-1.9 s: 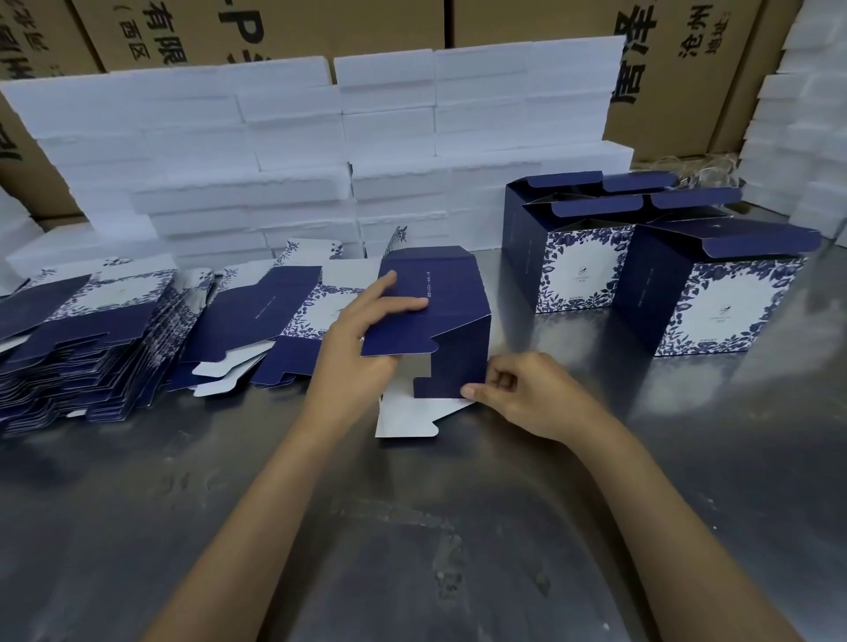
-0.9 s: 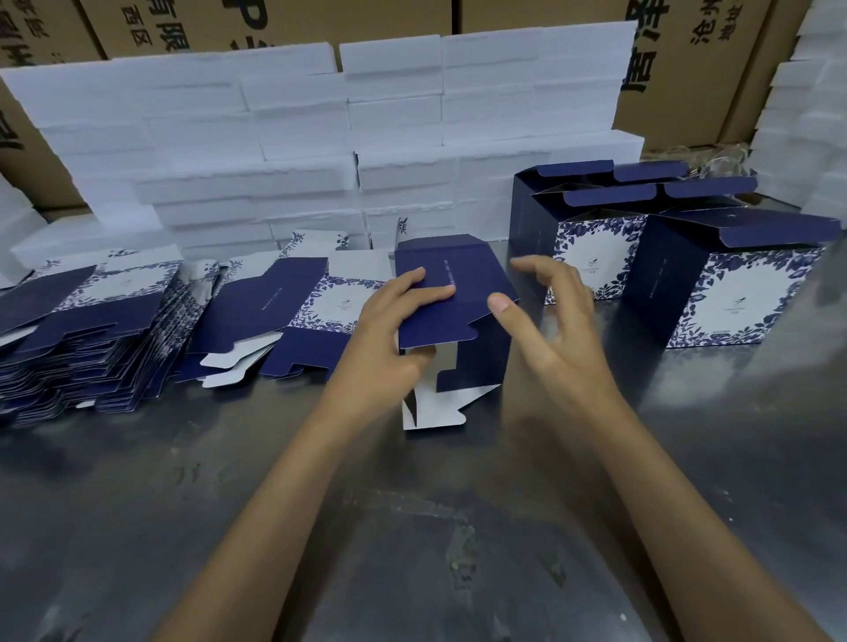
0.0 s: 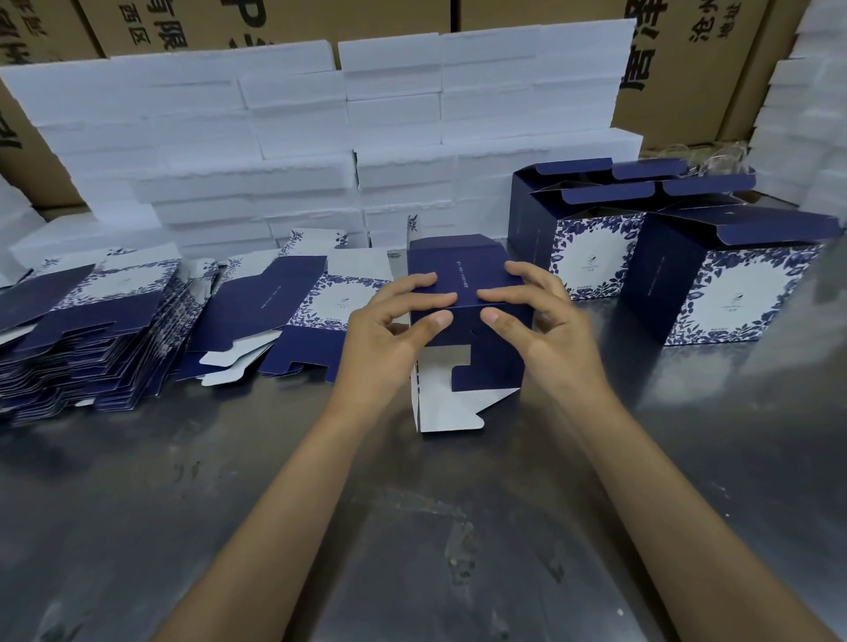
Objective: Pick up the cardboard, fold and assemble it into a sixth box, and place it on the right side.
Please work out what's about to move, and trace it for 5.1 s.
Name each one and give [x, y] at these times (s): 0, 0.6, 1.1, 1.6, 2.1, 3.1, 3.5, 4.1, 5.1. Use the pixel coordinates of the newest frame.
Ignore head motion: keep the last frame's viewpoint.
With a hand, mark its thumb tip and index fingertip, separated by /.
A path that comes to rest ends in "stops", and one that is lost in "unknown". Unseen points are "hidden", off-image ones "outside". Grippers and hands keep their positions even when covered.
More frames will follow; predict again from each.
navy floral cardboard box: [466, 322] [435, 298] [462, 318] [458, 323] [458, 324] [452, 320] [470, 319] stops
left hand: [448, 314]/[454, 292] [371, 310]/[381, 279] [476, 373]/[464, 412] [440, 314]/[433, 284] [449, 324]/[451, 300] [457, 360]/[456, 337] [453, 357]/[453, 291] [445, 355]/[447, 284] [401, 286]/[391, 282]
right hand: [483, 316]/[481, 296] [511, 326]/[509, 293] [488, 322]/[499, 268] [502, 330]/[486, 282] [480, 328]/[477, 300] [533, 327]/[503, 264] [473, 355]/[490, 297] [478, 331]/[493, 303] [541, 279]/[520, 286]

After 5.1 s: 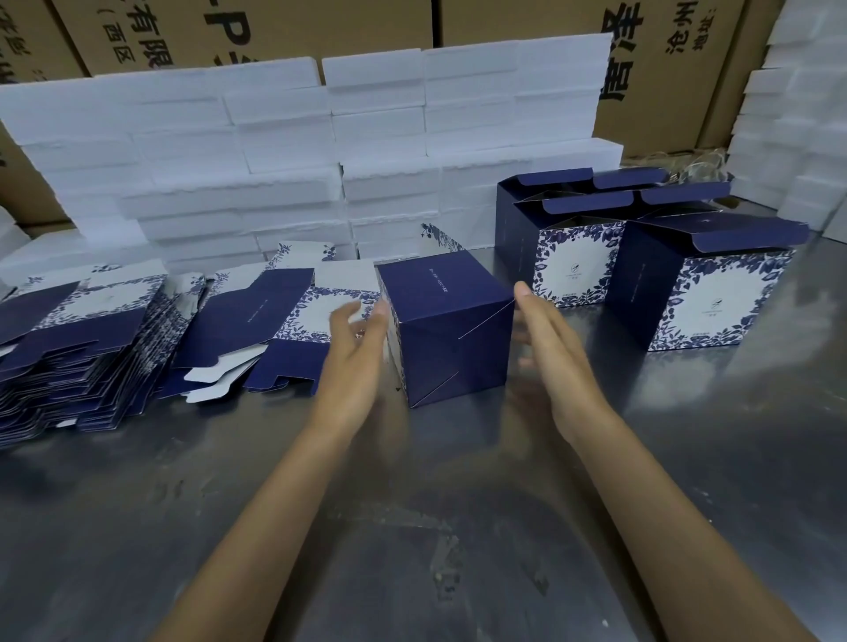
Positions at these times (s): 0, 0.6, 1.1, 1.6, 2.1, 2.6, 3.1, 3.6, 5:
navy floral cardboard box: [446, 328] [451, 338] [450, 353] [467, 352] [477, 354] [470, 369] [458, 369] stops
left hand: [382, 299]/[374, 294] [416, 297]/[356, 246] [397, 311]/[415, 305] [407, 295]/[431, 296] [408, 280]/[422, 291] [411, 293]/[429, 288] [390, 302]/[408, 291] [394, 309]/[414, 294] [435, 273]/[433, 288]
right hand: [520, 289]/[501, 296] [510, 308]/[506, 292] [469, 328]/[493, 274] [489, 328]/[499, 277] [498, 331]/[497, 279] [513, 306]/[502, 308] [483, 316]/[546, 321] [489, 284]/[531, 296] [447, 284]/[457, 290]

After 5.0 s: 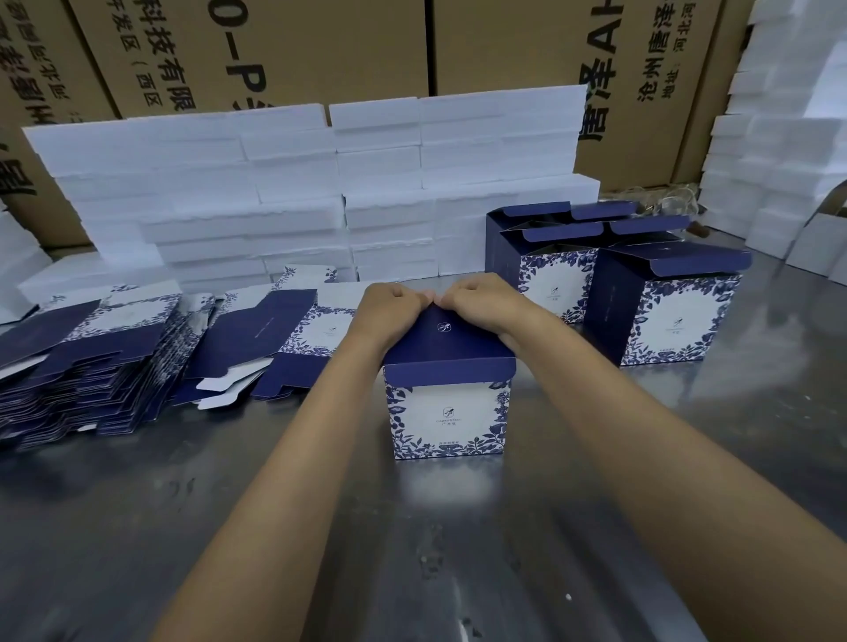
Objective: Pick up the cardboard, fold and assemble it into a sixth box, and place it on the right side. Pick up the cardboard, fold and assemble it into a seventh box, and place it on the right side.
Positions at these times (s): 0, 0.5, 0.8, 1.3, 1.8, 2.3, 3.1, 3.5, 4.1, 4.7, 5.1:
navy floral cardboard box: [449, 381] [457, 378] [458, 379] [462, 391] [446, 376] [453, 365] [541, 339] [571, 318] [578, 313] [597, 310] [597, 310]
left hand: [429, 293]/[427, 306] [423, 288]/[418, 303] [410, 289]/[412, 309] [446, 326]/[435, 325] [435, 367]/[438, 340] [426, 357]/[428, 334] [527, 353]/[531, 304] [554, 328]/[559, 285] [547, 345]/[559, 277] [350, 359]/[367, 328] [298, 368]/[303, 343]
right hand: [439, 302]/[447, 308] [455, 293]/[467, 304] [481, 288]/[480, 307] [452, 312]/[461, 308] [468, 352]/[469, 343] [477, 357]/[475, 339] [560, 347]/[551, 320] [600, 336]/[584, 301] [597, 337]/[594, 292] [435, 377]/[428, 379] [361, 334]/[368, 339]

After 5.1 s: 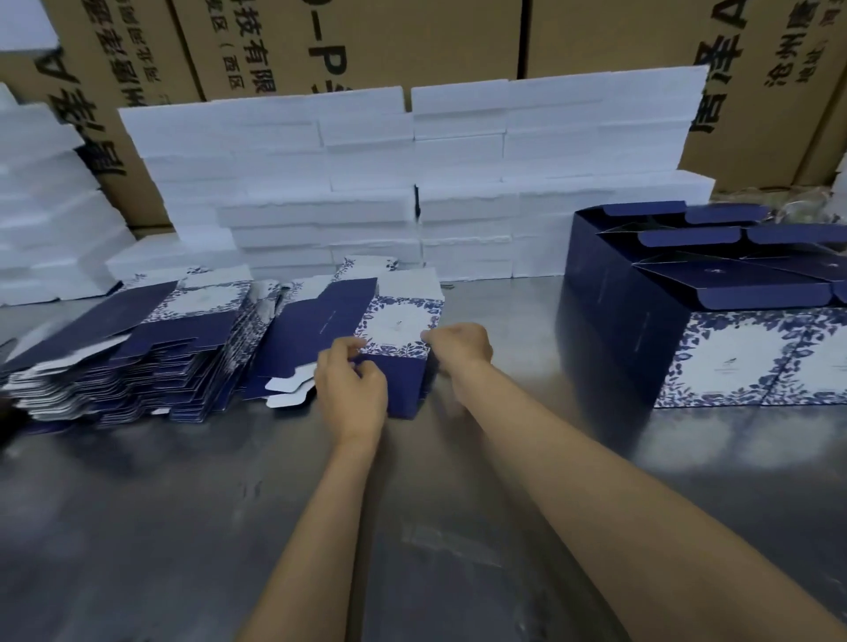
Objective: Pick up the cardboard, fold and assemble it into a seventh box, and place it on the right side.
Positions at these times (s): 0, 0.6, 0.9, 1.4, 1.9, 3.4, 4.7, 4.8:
navy floral cardboard box: [355, 334] [403, 287] [478, 315] [529, 309] [499, 349] [474, 353] [498, 358] [501, 361]
left hand: [356, 370]/[362, 343] [301, 319]/[272, 292] [388, 326]/[396, 302] [501, 327]/[468, 278] [471, 365]/[392, 306] [365, 307]/[394, 320] [480, 343]/[467, 318] [482, 343]/[471, 320]
right hand: [422, 337]/[428, 343] [484, 310]/[476, 307] [563, 341]/[546, 330] unknown

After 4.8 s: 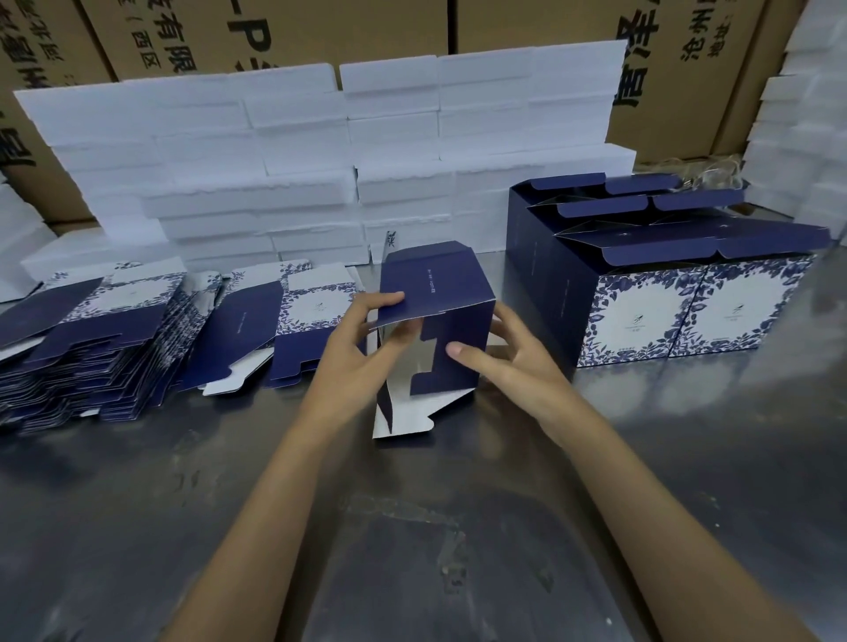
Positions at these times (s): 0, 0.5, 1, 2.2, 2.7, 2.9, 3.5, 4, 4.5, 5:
navy floral cardboard box: [434, 334] [413, 336] [417, 335] [430, 340] [437, 337] [437, 336] [442, 338] [444, 336] [437, 335] [411, 296]
left hand: [416, 318]/[409, 296] [384, 354]/[409, 301] [388, 352]/[410, 304] [416, 358]/[424, 306] [443, 366]/[436, 303] [435, 363]/[432, 300] [435, 333]/[434, 312] [429, 329]/[432, 313] [408, 335]/[414, 307] [371, 326]/[357, 295]
right hand: [449, 344]/[469, 291] [448, 381]/[475, 375] [454, 377]/[483, 392] [463, 324]/[473, 297] [449, 340]/[449, 300] [449, 340]/[449, 302] [443, 334]/[443, 310] [454, 329]/[454, 313] [478, 320]/[483, 282] [480, 324]/[472, 289]

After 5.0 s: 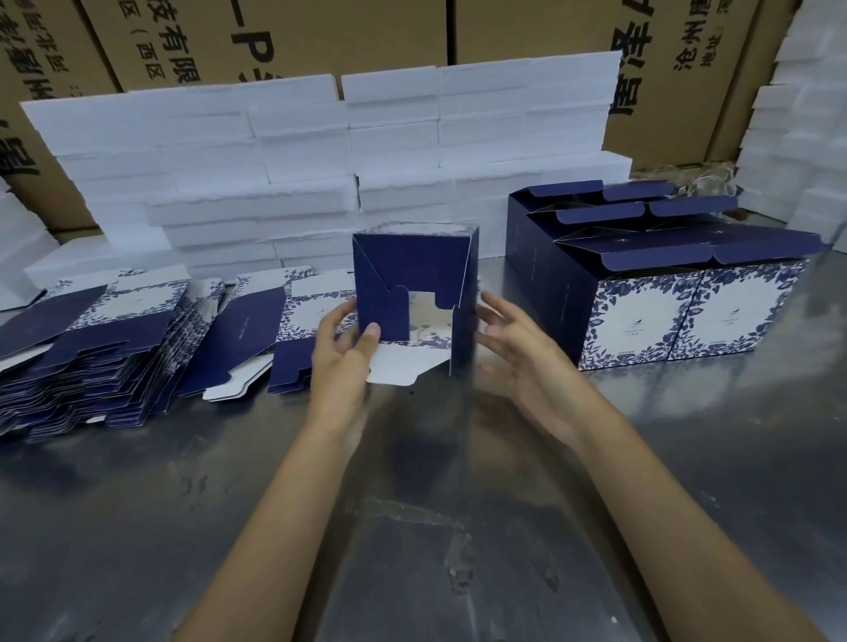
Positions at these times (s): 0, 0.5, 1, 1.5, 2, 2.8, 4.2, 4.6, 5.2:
navy floral cardboard box: [417, 300] [447, 334] [445, 336] [429, 337] [447, 341] [447, 342] [450, 332] [449, 334] [456, 327]
left hand: [377, 330]/[364, 300] [459, 407]/[446, 431] [435, 332]/[432, 307] [427, 336]/[425, 305] [443, 339]/[441, 316] [430, 335]/[434, 316] [466, 379]/[451, 350] [454, 367]/[436, 340] [438, 366]/[420, 291]
right hand: [485, 328]/[477, 293] [475, 334]/[475, 295] [469, 352]/[461, 307] [493, 384]/[469, 291] [456, 338]/[453, 317] [464, 339]/[459, 322] [527, 323]/[485, 295] [469, 381]/[470, 310] [458, 351]/[486, 301]

